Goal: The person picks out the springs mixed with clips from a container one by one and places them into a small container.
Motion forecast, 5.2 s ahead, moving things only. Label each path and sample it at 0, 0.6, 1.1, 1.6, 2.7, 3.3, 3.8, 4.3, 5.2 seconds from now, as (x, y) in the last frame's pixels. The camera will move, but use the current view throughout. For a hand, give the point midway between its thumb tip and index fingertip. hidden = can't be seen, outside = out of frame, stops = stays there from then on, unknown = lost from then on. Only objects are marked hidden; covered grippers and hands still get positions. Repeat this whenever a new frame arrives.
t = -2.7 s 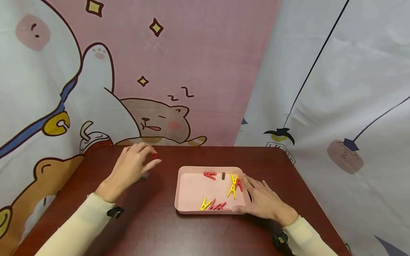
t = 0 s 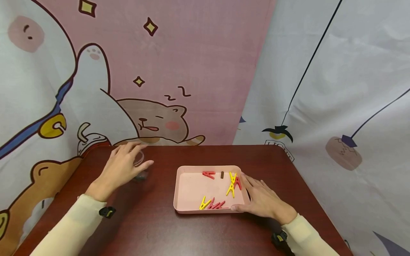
left hand: (153, 154) (168, 157) (186, 161) (204, 166) (226, 179) (226, 180) (224, 180) (225, 179) (222, 171)

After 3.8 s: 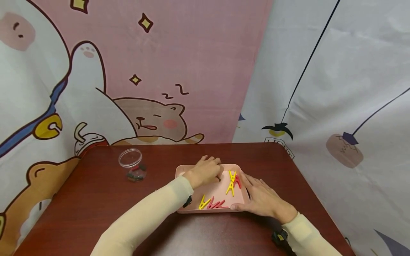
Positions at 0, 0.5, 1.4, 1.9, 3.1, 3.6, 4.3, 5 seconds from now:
small brown spring: (218, 178) (219, 177) (215, 169) (203, 167) hidden hidden hidden hidden
left hand: (224, 179) (224, 178) (221, 171) (212, 168) (170, 157) (148, 155) (138, 157) (142, 154)

